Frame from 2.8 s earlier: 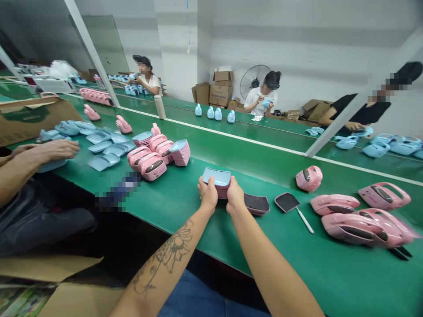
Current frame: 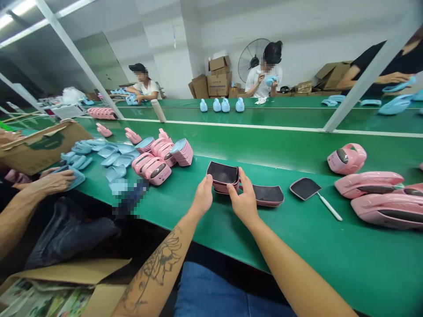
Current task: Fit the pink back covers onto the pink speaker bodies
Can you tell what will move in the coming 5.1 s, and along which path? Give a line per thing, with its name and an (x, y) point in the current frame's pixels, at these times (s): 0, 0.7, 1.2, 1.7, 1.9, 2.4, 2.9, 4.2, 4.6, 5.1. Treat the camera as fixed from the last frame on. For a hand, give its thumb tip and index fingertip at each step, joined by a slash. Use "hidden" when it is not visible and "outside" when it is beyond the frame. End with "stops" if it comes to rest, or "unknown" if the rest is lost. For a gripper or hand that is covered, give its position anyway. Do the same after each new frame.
stack of pink back covers: (223, 178) (225, 177) (228, 176) (273, 186) (274, 188) (273, 186) (271, 184) (242, 176) (225, 178) (224, 179)
right hand: (231, 184)/(240, 168) (235, 183)/(241, 167) (242, 176)/(245, 164) (286, 182)/(286, 171) (286, 184)/(287, 173) (281, 183)/(290, 165) (294, 185)/(289, 167) (257, 178)/(255, 161) (232, 175)/(233, 163) (227, 184)/(232, 163)

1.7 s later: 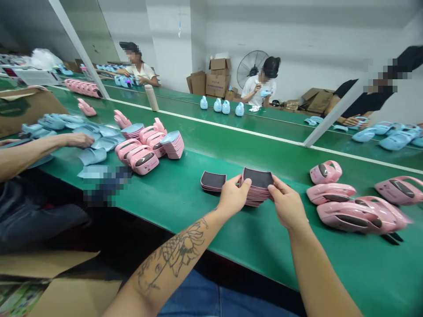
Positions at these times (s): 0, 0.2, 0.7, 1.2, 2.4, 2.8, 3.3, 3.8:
stack of pink back covers: (256, 187) (256, 188) (256, 187) (254, 185) (229, 174) (213, 175) stops
right hand: (268, 184)/(268, 174) (267, 186)/(269, 176) (264, 184)/(272, 170) (274, 187)/(272, 171) (243, 177)/(243, 162) (219, 173)/(222, 162) (214, 181)/(221, 161) (216, 186)/(222, 163)

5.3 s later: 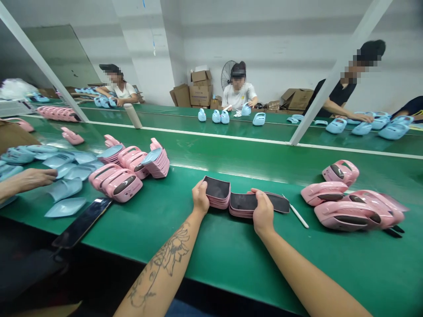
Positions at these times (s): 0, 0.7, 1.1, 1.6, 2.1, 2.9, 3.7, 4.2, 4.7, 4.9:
left hand: (205, 180)/(211, 183) (202, 180)/(208, 176) (203, 181)/(210, 178) (203, 181)/(210, 177) (201, 181)/(207, 189) (206, 181)/(213, 179) (204, 183)/(203, 185) (204, 184)/(205, 184) (202, 180)/(203, 182) (198, 179)/(199, 180)
right hand: (259, 192)/(251, 191) (260, 193)/(253, 191) (257, 194)/(252, 189) (258, 192)/(253, 190) (260, 192)/(253, 192) (262, 187)/(256, 185) (258, 194)/(257, 184) (250, 198)/(248, 190) stops

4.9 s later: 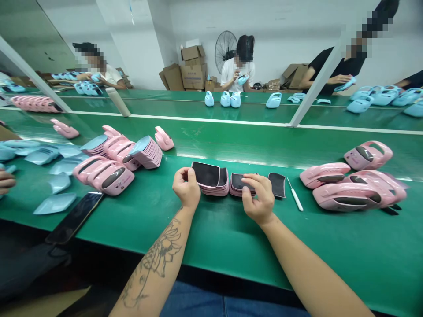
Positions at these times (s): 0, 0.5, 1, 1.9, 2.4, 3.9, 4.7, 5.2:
pink back cover with black lining: (206, 174) (220, 197) (260, 174) (256, 182) (237, 240) (222, 240) stops
pink speaker body: (164, 139) (164, 139) (165, 137) (156, 177) (208, 236) (210, 237) (209, 237) (205, 240)
left hand: (190, 169)/(191, 170) (207, 181)/(208, 181) (183, 142)/(166, 134) (134, 182)/(158, 163) (214, 254)/(212, 212) (213, 242)/(216, 217) (216, 233)/(219, 220) unknown
right hand: (245, 188)/(242, 181) (229, 217)/(223, 181) (285, 171)/(247, 161) (282, 177)/(246, 167) (228, 256)/(245, 218) (224, 257)/(228, 218) (226, 255)/(211, 231) (223, 254)/(211, 234)

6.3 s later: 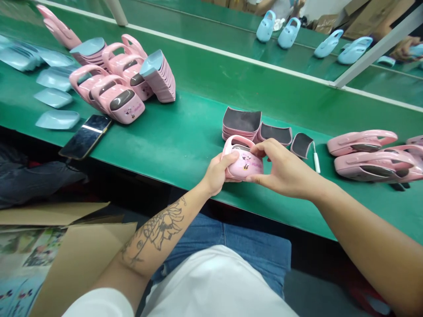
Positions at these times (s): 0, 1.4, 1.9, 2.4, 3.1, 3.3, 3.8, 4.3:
pink back cover with black lining: (246, 165) (234, 164) (234, 173) (247, 205) (256, 209) (255, 209) (253, 215) hidden
pink speaker body: (242, 159) (232, 155) (232, 160) (235, 188) (239, 192) (236, 194) (236, 202) (240, 203)
left hand: (238, 150)/(242, 154) (219, 147)/(235, 148) (214, 158)/(226, 150) (239, 210)/(242, 173) (261, 218)/(249, 176) (257, 216)/(247, 178) (256, 226)/(255, 180) (268, 218)/(262, 183)
right hand: (249, 178)/(251, 156) (250, 160)/(235, 169) (246, 180)/(239, 169) (245, 214)/(253, 173) (267, 204)/(261, 174) (270, 209)/(258, 175) (261, 216)/(256, 178) (260, 213)/(256, 177)

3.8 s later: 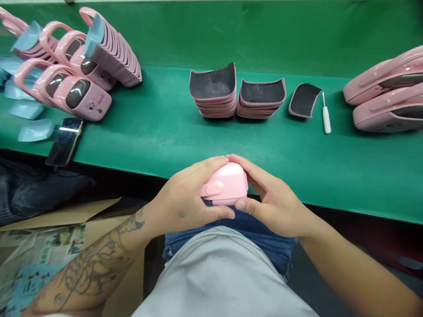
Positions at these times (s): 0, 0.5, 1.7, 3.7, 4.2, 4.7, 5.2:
pink speaker body: (225, 184) (231, 186) (267, 178) (317, 42) stops
black mesh sheet: hidden hidden hidden hidden hidden (260, 116) (275, 87)
left hand: (233, 212)/(231, 160) (242, 204)/(236, 163) (244, 199)/(253, 161) (276, 144)/(281, 146) (193, 118)/(198, 107) (185, 71)/(186, 78) (174, 43)/(178, 52)
right hand: (235, 202)/(232, 157) (236, 198)/(232, 156) (275, 200)/(283, 166) (194, 201)/(190, 191) (184, 231)/(172, 228) (270, 90)/(258, 92) (306, 59)/(292, 61)

